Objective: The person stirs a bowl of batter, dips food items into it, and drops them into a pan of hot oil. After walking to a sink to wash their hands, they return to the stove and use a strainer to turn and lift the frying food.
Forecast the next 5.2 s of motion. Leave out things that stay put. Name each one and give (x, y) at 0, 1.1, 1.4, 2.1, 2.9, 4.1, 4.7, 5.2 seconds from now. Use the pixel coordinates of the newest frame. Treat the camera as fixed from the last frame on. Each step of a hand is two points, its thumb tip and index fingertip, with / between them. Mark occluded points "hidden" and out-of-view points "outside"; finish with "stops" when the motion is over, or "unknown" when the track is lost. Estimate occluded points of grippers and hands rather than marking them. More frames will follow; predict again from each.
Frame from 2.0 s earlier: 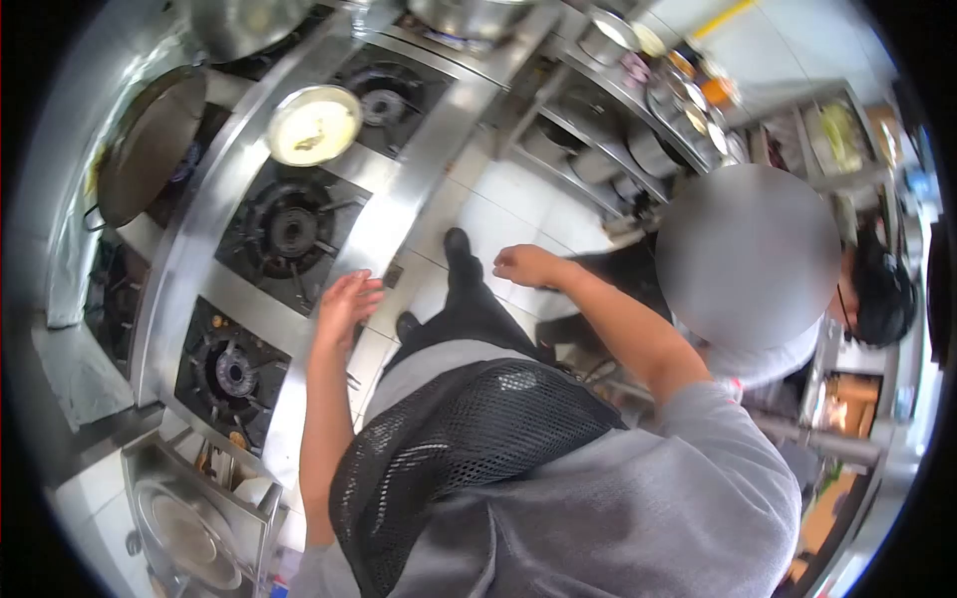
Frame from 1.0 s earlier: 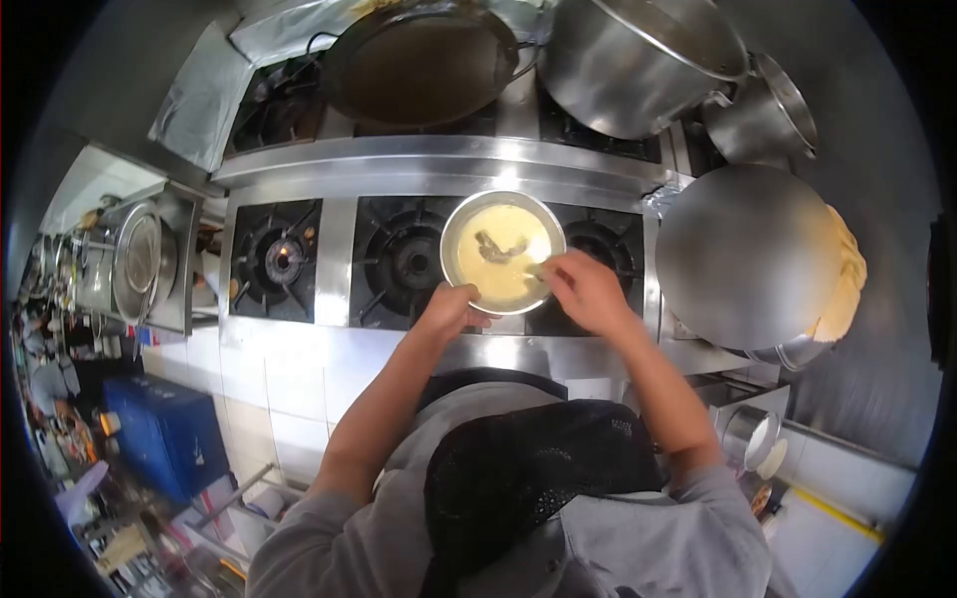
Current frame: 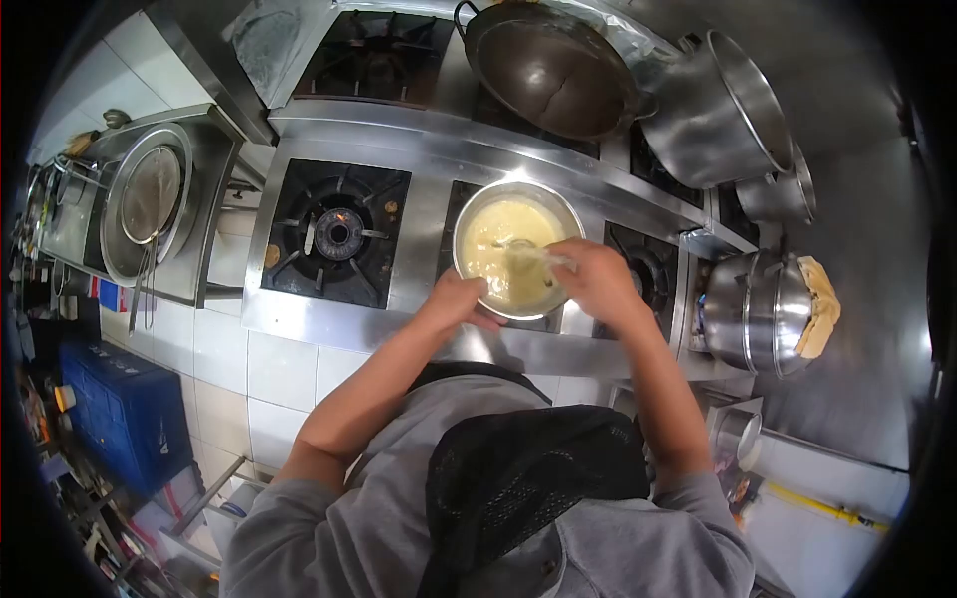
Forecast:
steel bowl of batter: (519, 250) (540, 225) (545, 218) (536, 190) (555, 164) (488, 142) (495, 153) (524, 165)
battered shrimp: (535, 257) (541, 216) (540, 218) (540, 191) (570, 132) (558, 108) stops
battered shrimp: (510, 245) (510, 245) (510, 245) (510, 245) (510, 245) (510, 245) (480, 144) (504, 129)
left hand: (488, 288)/(498, 279) (501, 263)/(510, 263) (503, 256)/(509, 253) (496, 230)/(503, 229) (510, 212)/(518, 217) (450, 207)/(463, 205) (465, 210)/(477, 206) (487, 216)/(497, 218)
right hand: (560, 266)/(556, 252) (572, 229)/(572, 226) (568, 236)/(572, 235) (583, 189)/(579, 185) (636, 101)/(628, 90) (581, 127)/(577, 126) (492, 162)/(490, 152) (498, 180)/(504, 178)

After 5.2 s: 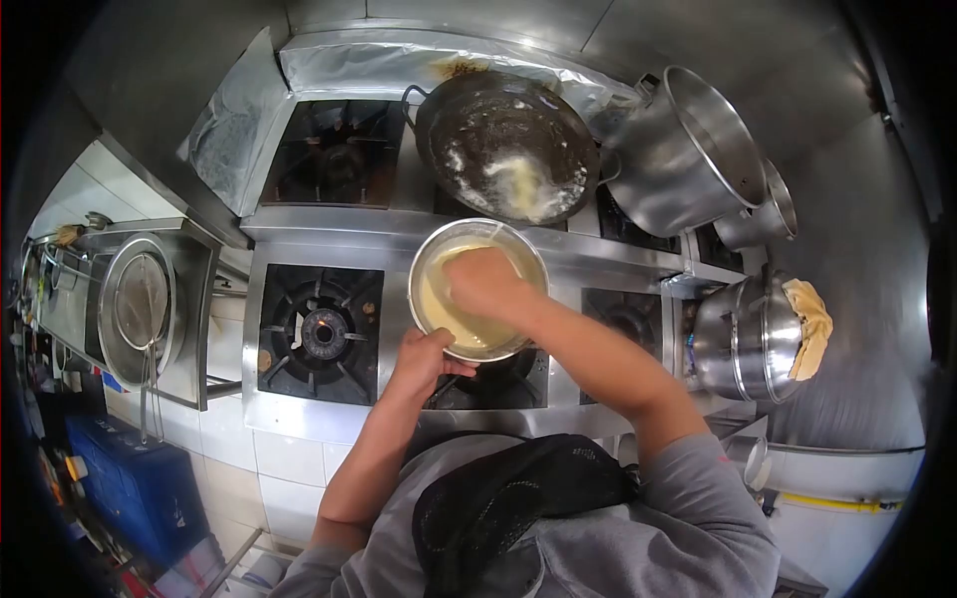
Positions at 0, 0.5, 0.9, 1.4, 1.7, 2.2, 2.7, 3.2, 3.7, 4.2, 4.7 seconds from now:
steel bowl of batter: (477, 289) (472, 272) (471, 270) (467, 259) (434, 267) (372, 288) (361, 289) (382, 271) (433, 295) (450, 289) (485, 291)
battered shrimp: (457, 260) (478, 242) (489, 270) (500, 133) (507, 116) (489, 128) (472, 139) (457, 150) stops
battered shrimp: hidden hidden hidden hidden hidden hidden hidden hidden (415, 284) (428, 289) (467, 300)
left hand: (452, 332)/(463, 328) (448, 319)/(461, 315) (447, 315)/(459, 310) (444, 304)/(457, 303) (415, 314)/(426, 304) (359, 333)/(373, 325) (347, 336)/(364, 327) (364, 317)/(380, 310) (403, 338)/(419, 332) (422, 333)/(437, 327) (459, 334)/(467, 333)
right hand: (460, 289)/(467, 283) (514, 247)/(508, 235) (512, 261)/(502, 259) (537, 116)/(531, 106) (532, 100)/(528, 91) (467, 120)/(461, 117) (435, 118)/(434, 111) (386, 259)/(379, 241) (424, 276)/(428, 268) (445, 307)/(444, 300) (489, 322)/(487, 313)

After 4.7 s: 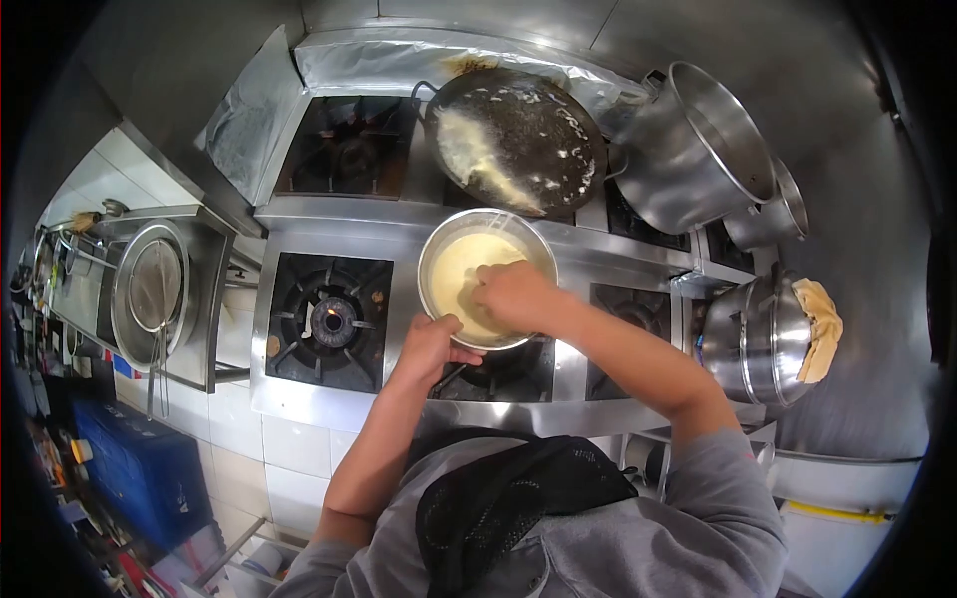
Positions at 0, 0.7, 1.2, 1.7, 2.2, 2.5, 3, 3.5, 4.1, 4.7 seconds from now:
steel bowl of batter: (487, 278) (536, 256) (498, 261) (465, 261) (459, 273) (452, 303) (489, 338) (500, 339) stops
battered shrimp: (471, 287) (589, 163) (535, 130) (542, 147) (563, 149) (556, 145) stops
left hand: (460, 319)/(469, 319) (506, 294)/(515, 295) (472, 302)/(481, 300) (445, 304)/(453, 295) (437, 316)/(446, 306) (423, 336)/(435, 333) (455, 334)/(456, 342) (468, 330)/(451, 333) (411, 354)/(377, 334) unknown
right hand: (491, 309)/(489, 300) (622, 154)/(613, 147) (554, 123)/(552, 117) (591, 135)/(587, 133) (615, 160)/(616, 159) (600, 189)/(596, 179) (510, 367)/(513, 356) (527, 378)/(525, 362) (507, 378)/(506, 362) (480, 347)/(483, 332)

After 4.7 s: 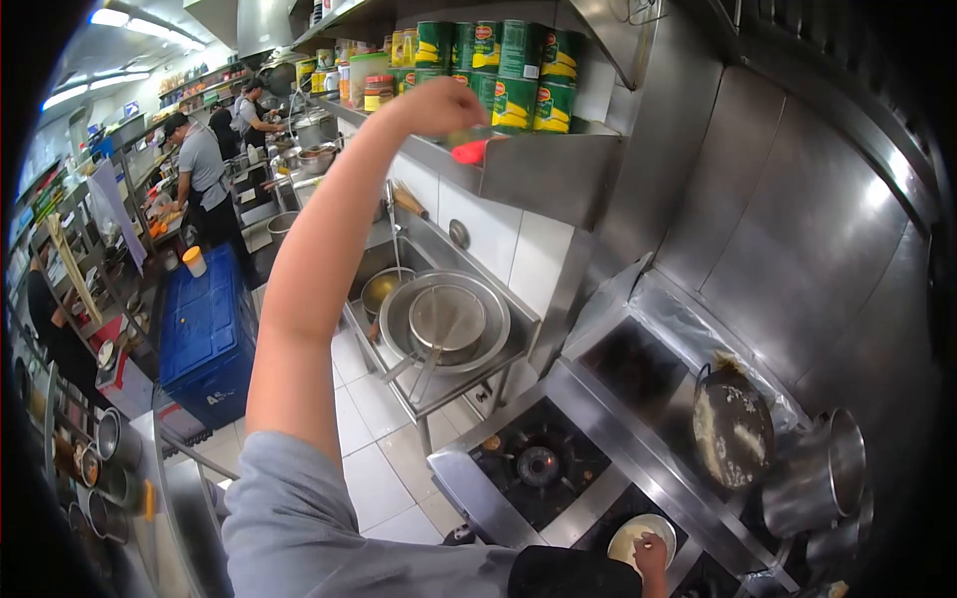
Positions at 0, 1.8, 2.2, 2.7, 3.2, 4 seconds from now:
reddish-brown chopsticks: hidden hidden hidden hidden (723, 403) (731, 372)

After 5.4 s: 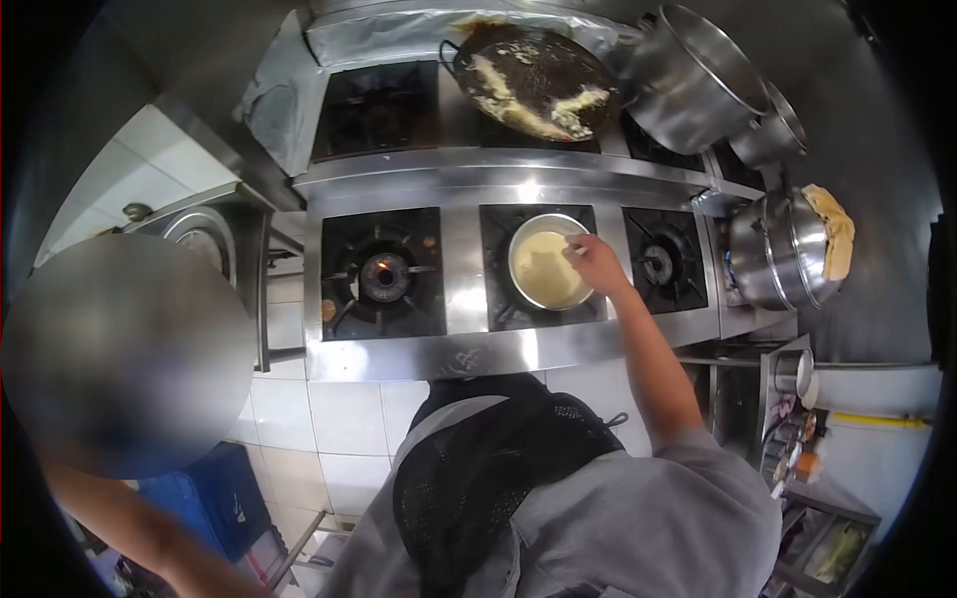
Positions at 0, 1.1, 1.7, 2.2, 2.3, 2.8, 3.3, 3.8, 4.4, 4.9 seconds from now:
steel bowl of batter: (553, 262) (567, 245) (569, 201) (583, 203) (590, 195) (596, 188) (588, 179) (545, 198) (507, 199) (518, 193)
right hand: (566, 256)/(569, 244) (568, 273)/(561, 247) (558, 227)/(548, 201) (593, 218)/(572, 195) (588, 225)/(574, 195) (609, 197)/(591, 178) (607, 186)/(588, 170) (548, 87)/(532, 81) (554, 92)/(538, 87) (538, 63)/(521, 58)

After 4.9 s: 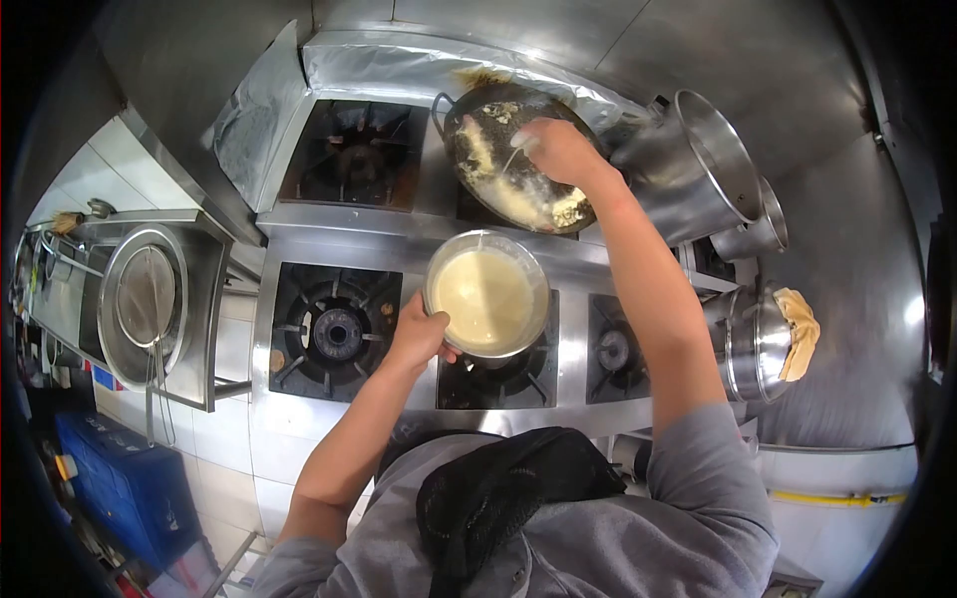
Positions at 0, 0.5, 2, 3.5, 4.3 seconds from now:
steel bowl of batter: (487, 293) (538, 294) (515, 298) (481, 263) (445, 263)
left hand: (446, 318)/(449, 294) (500, 316)/(500, 293) (476, 321)/(478, 296) (440, 288)/(442, 272) (407, 291)/(409, 265)
right hand: (538, 152)/(521, 141) (525, 322)/(521, 290) (591, 182)/(577, 175) (526, 163)/(511, 150) (499, 132)/(486, 128)

